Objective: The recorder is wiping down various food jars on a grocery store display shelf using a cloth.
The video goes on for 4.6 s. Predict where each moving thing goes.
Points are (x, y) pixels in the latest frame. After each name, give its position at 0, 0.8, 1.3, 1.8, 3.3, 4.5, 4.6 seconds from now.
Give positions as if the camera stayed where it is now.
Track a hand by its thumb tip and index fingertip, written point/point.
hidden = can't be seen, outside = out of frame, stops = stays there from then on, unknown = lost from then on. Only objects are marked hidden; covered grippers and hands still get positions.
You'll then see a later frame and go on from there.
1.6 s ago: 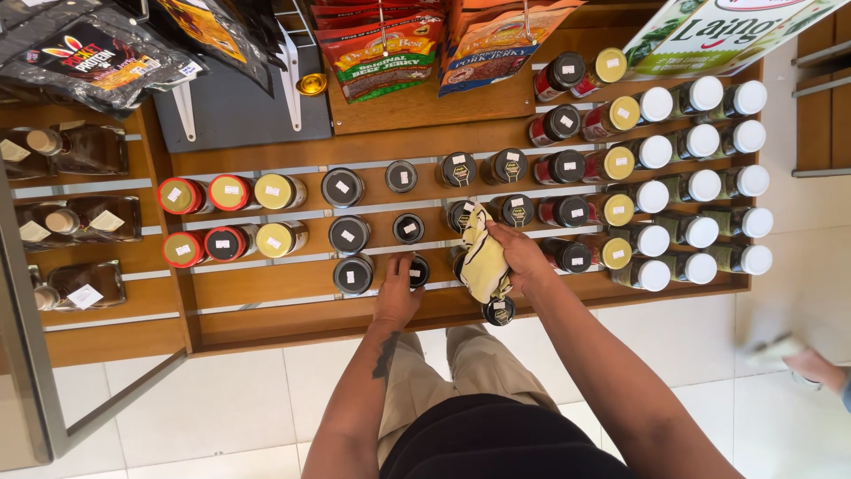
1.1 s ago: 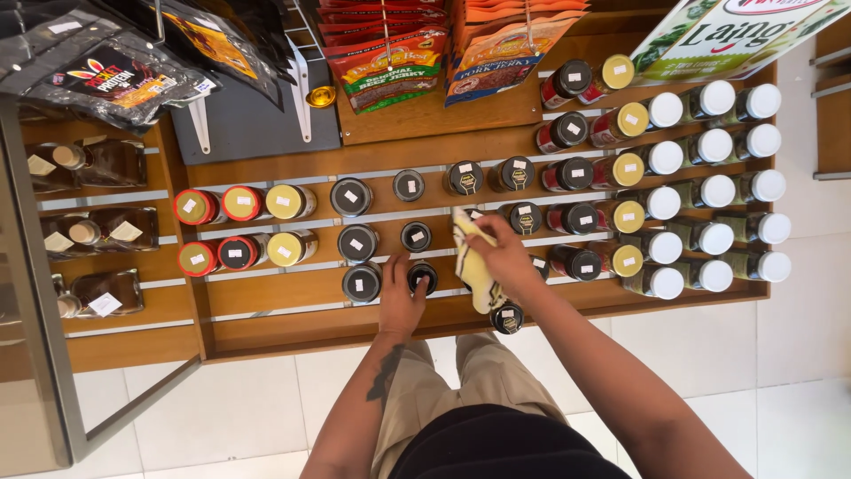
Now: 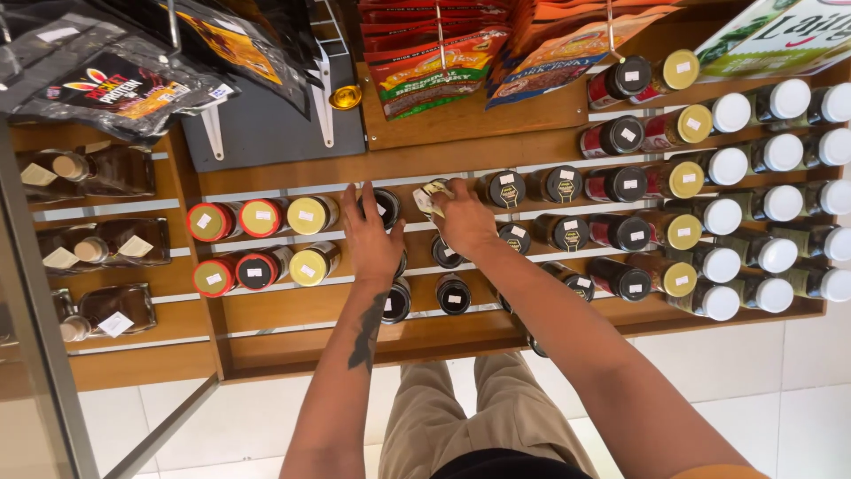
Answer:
yellow cleaning cloth: (431, 201) (503, 227) (560, 189) (581, 209) (540, 298) (491, 318) (484, 318)
left hand: (402, 223)/(367, 182) (477, 270)/(471, 246) (488, 241)/(476, 209) (496, 258)/(478, 226) (488, 271)/(486, 266) (423, 258)/(407, 235) (411, 237)/(376, 210)
right hand: (435, 220)/(434, 199) (506, 261)/(501, 234) (559, 211)/(559, 185) (579, 235)/(582, 208) (541, 275)/(522, 266) (478, 297)/(472, 281) (471, 300)/(464, 285)

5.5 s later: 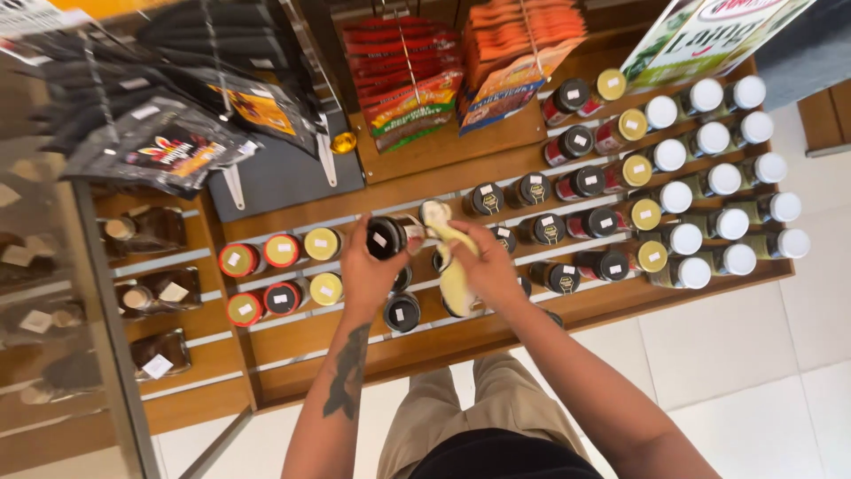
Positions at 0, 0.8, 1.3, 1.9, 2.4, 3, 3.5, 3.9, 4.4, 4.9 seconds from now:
yellow cleaning cloth: (452, 263) (482, 352) (435, 350) (476, 349) (448, 333) (419, 362) (456, 313) (458, 307) (458, 290) (472, 283)
large black-lidded jar: (391, 237) (430, 322) (432, 377) (393, 339) (387, 302) (355, 289) (365, 329) (370, 319) (388, 289) (387, 239)
left hand: (415, 243)/(367, 214) (467, 334)/(393, 278) (476, 375)/(431, 310) (434, 373)/(381, 282) (387, 313)/(355, 256) (365, 291)/(331, 252) (408, 344)/(334, 284) (406, 336)/(340, 273) (415, 306)/(360, 252) (416, 259)/(370, 209)
right hand: (454, 244)/(450, 229) (492, 280)/(455, 292) (429, 378)/(412, 350) (435, 282)/(408, 276) (451, 260)/(413, 264) (418, 351)/(415, 294) (455, 254)/(414, 253) (455, 247)/(418, 252) (462, 231)/(424, 233) (449, 246)/(426, 223)

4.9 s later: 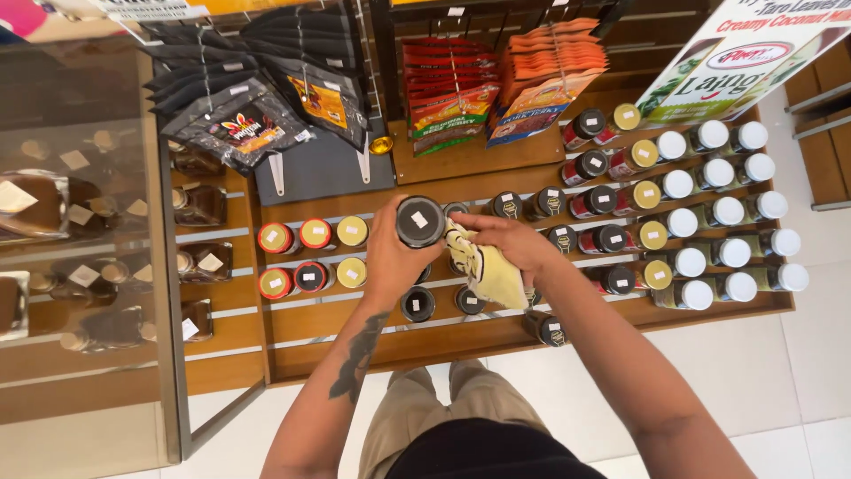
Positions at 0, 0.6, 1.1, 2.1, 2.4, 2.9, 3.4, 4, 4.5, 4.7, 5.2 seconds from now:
yellow cleaning cloth: (488, 269) (468, 238) (460, 247) (459, 254) (459, 253) (459, 308) (449, 304) (478, 274) (437, 226) (435, 233) (453, 242)
large black-lidded jar: (423, 273) (423, 273) (423, 273) (423, 273) (423, 273) (423, 273) (410, 267) (415, 259) (406, 235) (397, 228) (403, 211)
left hand: (443, 243)/(409, 198) (433, 233)/(403, 192) (424, 238)/(401, 201) (422, 244)/(401, 201) (423, 239)/(395, 199) (399, 287)/(391, 262) (408, 287)/(397, 252) (432, 285)/(405, 235) (419, 252)/(400, 209) (408, 245)/(391, 205) (408, 229)/(381, 191)
right hand: (472, 235)/(452, 217) (447, 220)/(430, 210) (440, 229)/(426, 217) (439, 237)/(427, 225) (441, 237)/(431, 224) (440, 286)/(432, 273) (435, 277)/(425, 266) (461, 239)/(445, 228) (430, 216)/(424, 207) (433, 234)/(431, 210) (463, 202)/(445, 196)

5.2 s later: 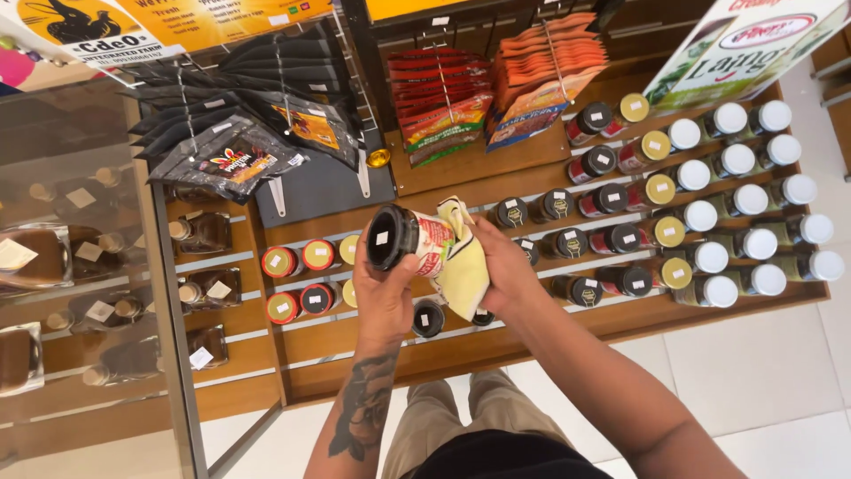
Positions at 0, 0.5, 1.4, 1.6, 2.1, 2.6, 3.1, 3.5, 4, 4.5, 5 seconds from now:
yellow cleaning cloth: (461, 266) (472, 269) (470, 308) (466, 311) (462, 312) (460, 313) (461, 315) (452, 359) (463, 330) (480, 307) (506, 318)
large black-lidded jar: (408, 242) (412, 251) (426, 280) (425, 280) (423, 283) (423, 284) (422, 284) stops
large black-lidded jar: (427, 319) (427, 319) (427, 319) (427, 319) (427, 319) (427, 319) (427, 319) (425, 326) (441, 333) (426, 288) (408, 323)
left hand: (414, 259)/(385, 220) (436, 272)/(399, 226) (437, 303)/(415, 261) (436, 303)/(414, 262) (433, 306)/(413, 268) (426, 305)/(413, 268) (424, 302)/(400, 268) (432, 344)/(415, 306) (462, 348)/(432, 312) (458, 293)/(393, 257) (426, 322)/(384, 275)
right hand: (469, 226)/(450, 220) (461, 223)/(445, 208) (454, 282)/(446, 275) (450, 285)/(442, 279) (446, 287)/(438, 280) (445, 290)/(438, 281) (447, 292)/(440, 284) (445, 335)/(445, 323) (460, 310)/(452, 296) (475, 249)/(448, 256) (499, 282)/(476, 264)

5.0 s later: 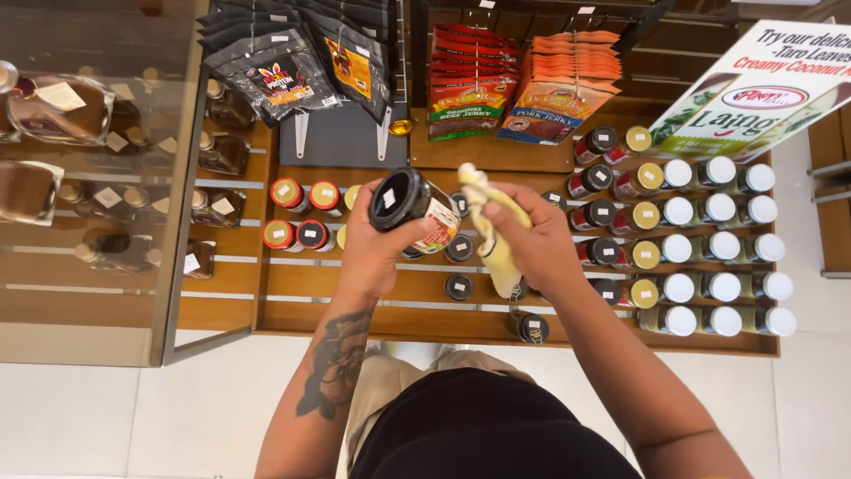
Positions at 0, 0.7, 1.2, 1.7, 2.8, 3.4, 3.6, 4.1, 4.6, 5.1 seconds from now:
yellow cleaning cloth: (495, 239) (402, 287) (352, 230) (449, 300) (451, 306) (449, 299) (435, 293) (420, 231) (430, 249) (436, 249)
large black-lidded jar: (415, 212) (329, 205) (302, 240) (370, 238) (418, 271) stops
gold-lidded jar: (343, 237) (343, 237) (343, 237) (343, 237) (343, 237) (343, 237) (343, 237) (343, 237) (343, 237) (366, 238)
left hand: (428, 223)/(402, 182) (379, 235)/(337, 170) (352, 269)/(320, 195) (398, 267)/(371, 214) (421, 291)/(410, 255) (426, 295)/(404, 254) (422, 295)/(405, 255) (411, 281)/(398, 249) (378, 242)/(352, 208) (377, 248)/(360, 219)
right hand: (495, 204)/(480, 191) (415, 221)/(389, 221) (338, 213)/(332, 181) (429, 265)/(415, 234) (438, 283)/(433, 266) (439, 274)/(442, 263) (427, 281)/(432, 262) (421, 248)/(412, 227) (441, 242)/(443, 225) (450, 242)/(447, 220)

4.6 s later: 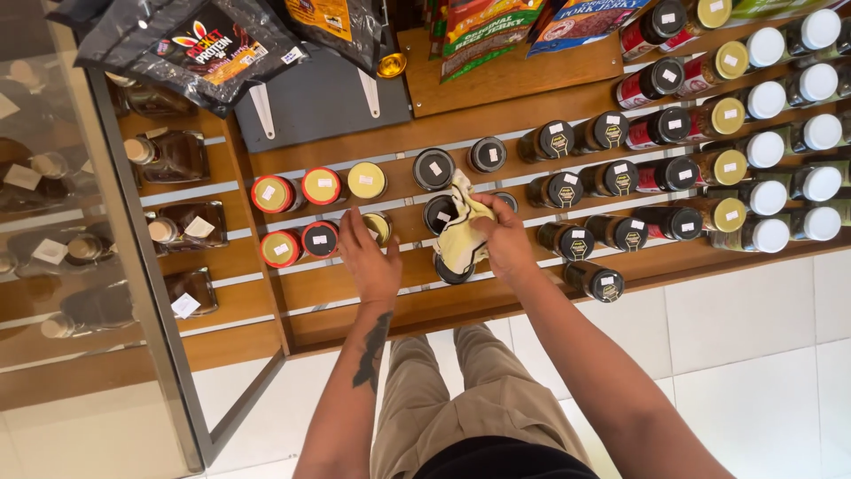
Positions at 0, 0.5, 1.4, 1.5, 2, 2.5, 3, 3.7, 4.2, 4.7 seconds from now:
yellow cleaning cloth: (460, 233) (471, 238) (440, 271) (443, 273) (433, 284) (401, 324) (395, 303) (429, 258) (420, 293) (416, 305)
gold-lidded jar: (376, 228) (379, 236) (387, 263) (390, 269) (365, 274) (334, 263) (311, 275) (361, 229) (384, 235) (385, 235)
left hand: (395, 238)/(353, 207) (396, 246)/(366, 217) (395, 298)/(359, 253) (391, 304)/(358, 258) (380, 318)/(341, 248) (357, 276)/(330, 237) (295, 301)/(272, 233) (388, 247)/(357, 203) (404, 250)/(376, 211) (404, 251)/(385, 213)
right hand: (472, 222)/(469, 199) (489, 227)/(476, 197) (451, 228)/(432, 225) (450, 228)/(427, 224) (423, 226)/(388, 234) (401, 280)/(384, 270) (387, 243)/(348, 248) (431, 226)/(423, 221) (424, 270)/(424, 262) (418, 283)/(417, 277)

